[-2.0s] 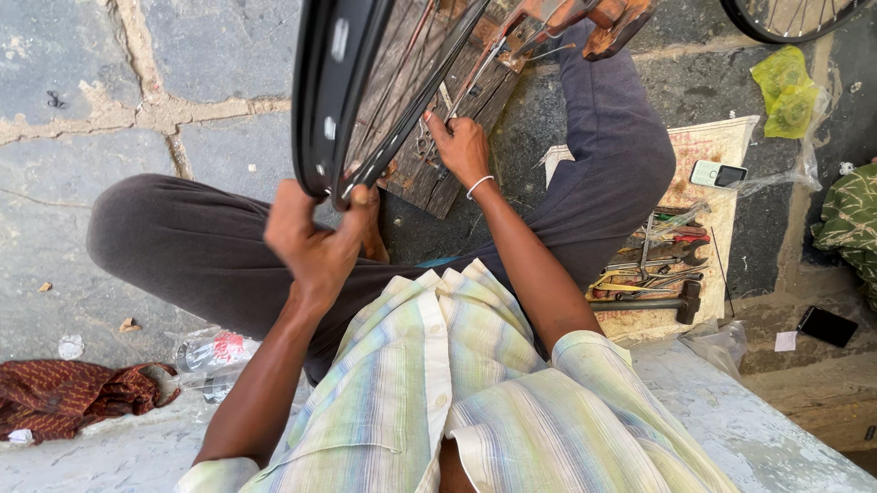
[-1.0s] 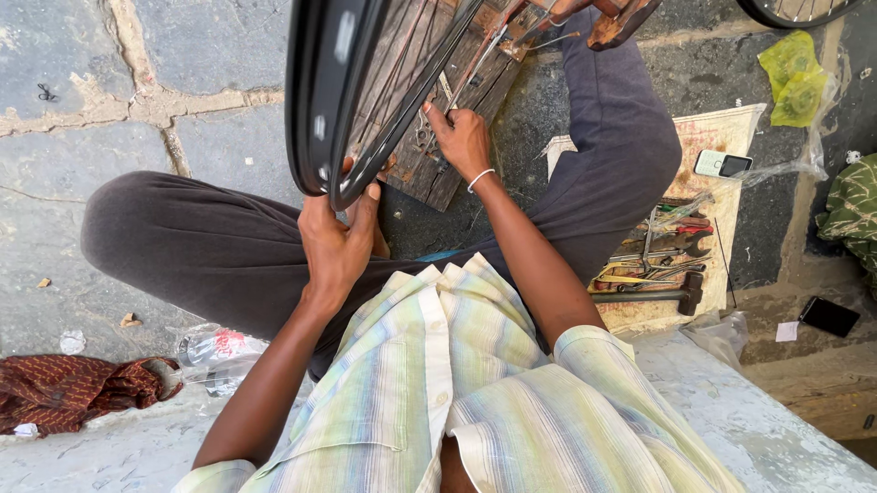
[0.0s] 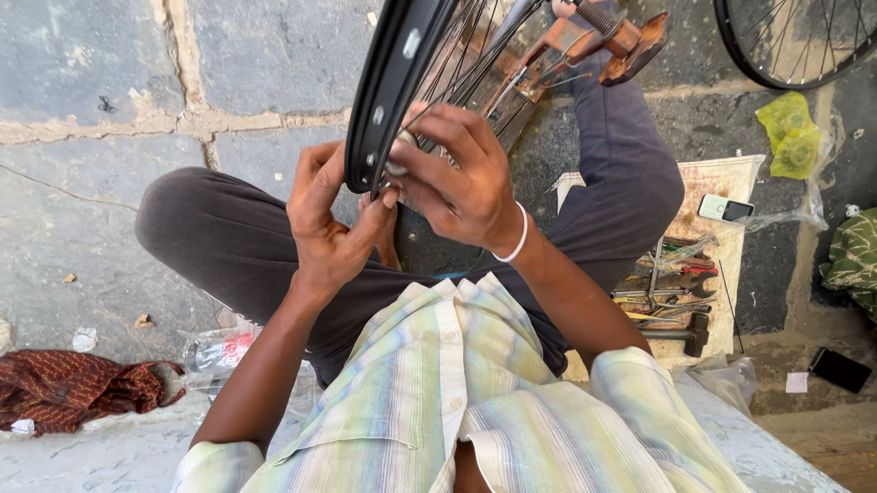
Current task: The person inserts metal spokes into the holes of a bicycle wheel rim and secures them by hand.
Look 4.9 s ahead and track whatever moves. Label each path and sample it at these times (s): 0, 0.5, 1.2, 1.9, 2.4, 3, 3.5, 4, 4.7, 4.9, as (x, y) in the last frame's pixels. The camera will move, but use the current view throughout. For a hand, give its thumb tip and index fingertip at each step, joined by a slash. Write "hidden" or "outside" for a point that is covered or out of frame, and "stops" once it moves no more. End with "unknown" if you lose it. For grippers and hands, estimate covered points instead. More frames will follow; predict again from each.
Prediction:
black spoked bicycle wheel: (425, 68) (467, 17) (466, 20) (488, 13) (480, 22) (427, 56) (441, 5) (450, 95) stops
round silver spoke wrench: (401, 151) (430, 109) (487, 26) (431, 77) (429, 70) (515, 164) (496, 184) (498, 184) (499, 175) (483, 159)
left hand: (399, 189)/(359, 128) (414, 134)/(373, 70) (416, 148)/(355, 54) (396, 63)/(389, 34) (397, 33)/(377, 61) (271, 117)/(311, 125) (423, 113)/(402, 111) (413, 118)/(407, 119) (422, 115)/(410, 124) (416, 113)/(401, 125)
right hand: (397, 174)/(401, 140) (402, 111)/(384, 35) (463, 74)/(502, 22) (419, 104)/(444, 37) (450, 49)/(402, 31) (506, 173)/(503, 177) (493, 182)/(492, 190) (495, 182)/(495, 191) (494, 176)/(493, 184) (481, 158)/(487, 177)

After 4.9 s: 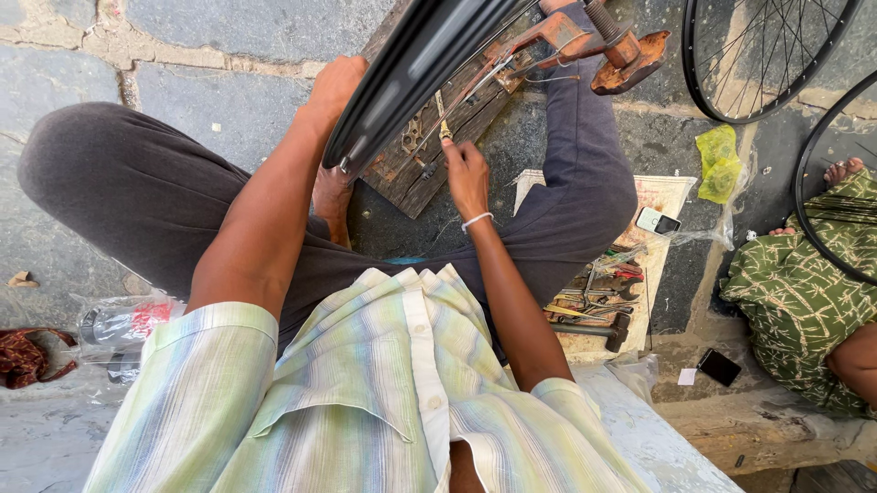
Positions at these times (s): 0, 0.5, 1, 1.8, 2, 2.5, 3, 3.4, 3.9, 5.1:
black spoked bicycle wheel: (418, 68) (406, 65) (405, 64) (415, 70) (406, 76) (405, 75) (432, 58) (465, 53) (509, 52) (364, 83)
round silver spoke wrench: (448, 141) (380, 182) (376, 182) (368, 214) (365, 201) (389, 196) (440, 107) (465, 107) (510, 107) hidden
left hand: (378, 77)/(358, 87) (371, 84)/(362, 83) (374, 90)/(361, 90) (375, 76)/(367, 84) (374, 75)/(368, 82) (369, 67)/(368, 72) (286, 31)/(317, 10) (415, 123)/(399, 105) (491, 107)/(480, 79) (366, 178)/(344, 144)
right hand: (448, 140)/(450, 160) (363, 181)/(389, 183) (362, 172)/(382, 177) (336, 191)/(379, 218) (352, 188)/(374, 195) (373, 190)/(392, 188) (424, 137)/(446, 93) (433, 162)/(452, 97) (470, 130)/(529, 102) (415, 112)/(434, 149)

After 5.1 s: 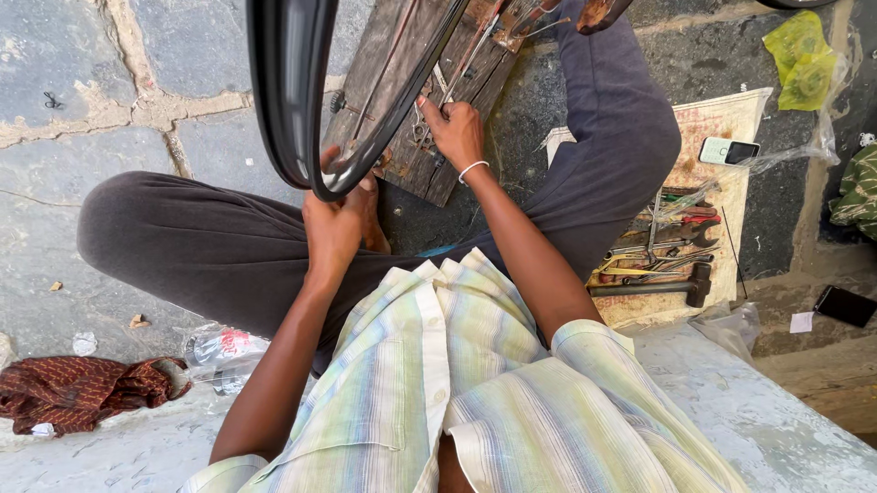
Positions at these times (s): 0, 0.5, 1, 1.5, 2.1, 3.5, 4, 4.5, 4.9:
black spoked bicycle wheel: (349, 82) (350, 83) (346, 86) (348, 83) (361, 73) (352, 12) (337, 58) (351, 78) (362, 93)
round silver spoke wrench: hidden hidden hidden hidden (449, 118) hidden outside hidden hidden
left hand: (363, 177)/(338, 148) (375, 172)/(353, 150) (277, 194)/(209, 161) (347, 131)/(262, 83) (358, 183)/(333, 160) (342, 161)/(261, 60) (368, 107)/outside (211, 155)/(269, 141) (345, 185)/(340, 171)
right hand: (420, 99)/(449, 133) (422, 98)/(448, 132) (421, 99)/(448, 134) (423, 98)/(451, 134) (427, 111)/(450, 121) (289, 125)/(327, 68) (443, 70)/(457, 8) (428, 114)/(448, 137) (422, 111)/(452, 144)

